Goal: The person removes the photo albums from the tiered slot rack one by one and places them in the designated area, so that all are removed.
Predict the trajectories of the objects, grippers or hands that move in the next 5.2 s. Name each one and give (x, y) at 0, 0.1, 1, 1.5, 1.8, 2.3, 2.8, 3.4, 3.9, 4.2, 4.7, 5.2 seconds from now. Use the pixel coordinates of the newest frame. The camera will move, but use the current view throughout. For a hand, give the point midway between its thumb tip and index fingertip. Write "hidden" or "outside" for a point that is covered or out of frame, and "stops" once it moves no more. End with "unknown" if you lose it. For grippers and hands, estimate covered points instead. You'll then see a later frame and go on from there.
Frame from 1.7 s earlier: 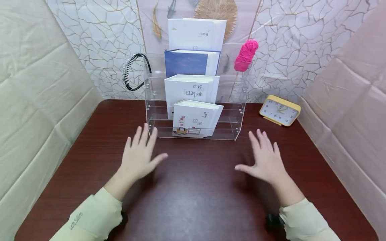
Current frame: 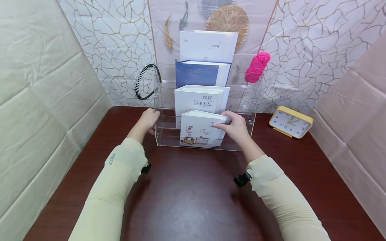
small white photo album with yellow cartoon: (202, 130) (202, 130) (205, 118) (273, 89) (278, 120) (283, 152) (282, 154) (281, 155) (290, 148) stops
right hand: (220, 122) (218, 121) (223, 106) (303, 91) unknown

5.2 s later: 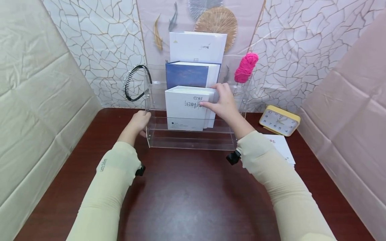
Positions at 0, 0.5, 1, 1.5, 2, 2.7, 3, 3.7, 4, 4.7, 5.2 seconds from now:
white photo album with black Chinese lettering: (191, 108) (190, 108) (187, 107) (188, 107) (186, 106) (188, 100) (190, 98) (203, 88) (212, 89) (283, 110) (285, 142)
right hand: (210, 96) (209, 98) (205, 95) (205, 96) (202, 93) (205, 85) (208, 82) (224, 76) (236, 78) (316, 119) unknown

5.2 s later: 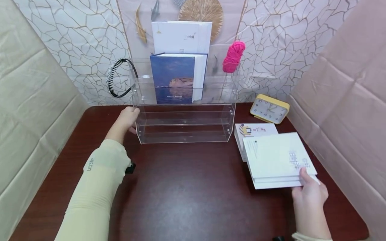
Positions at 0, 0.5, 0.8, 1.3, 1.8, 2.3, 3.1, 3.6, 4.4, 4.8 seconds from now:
white photo album with black Chinese lettering: (271, 126) (273, 158) (274, 176) (270, 174) (236, 172) stops
blue photo album with seascape cover: (178, 79) (178, 79) (178, 79) (178, 79) (178, 79) (178, 79) (179, 79) (174, 78) (177, 68) (187, 56)

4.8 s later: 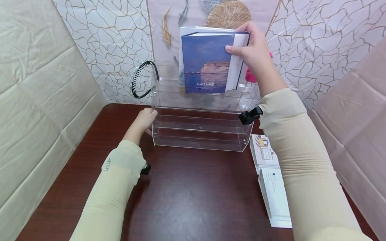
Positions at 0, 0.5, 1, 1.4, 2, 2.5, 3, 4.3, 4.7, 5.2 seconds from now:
blue photo album with seascape cover: (212, 62) (236, 56) (227, 155) (230, 179) stops
white photo album with teepee illustration: (199, 31) (199, 31) (199, 31) (199, 31) (199, 31) (199, 31) (199, 31) (207, 58) (203, 57) (191, 47)
right hand: (233, 43) (268, 45) (250, 132) (245, 154) (241, 156) (241, 157) (242, 158) (228, 53) (225, 52) (214, 39)

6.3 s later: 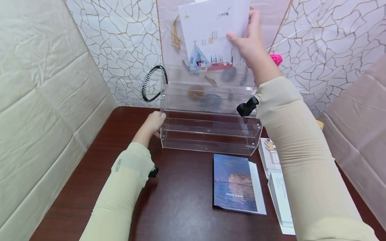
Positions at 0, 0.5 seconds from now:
white photo album with teepee illustration: (215, 35) (232, 39)
right hand: (237, 27) (258, 37)

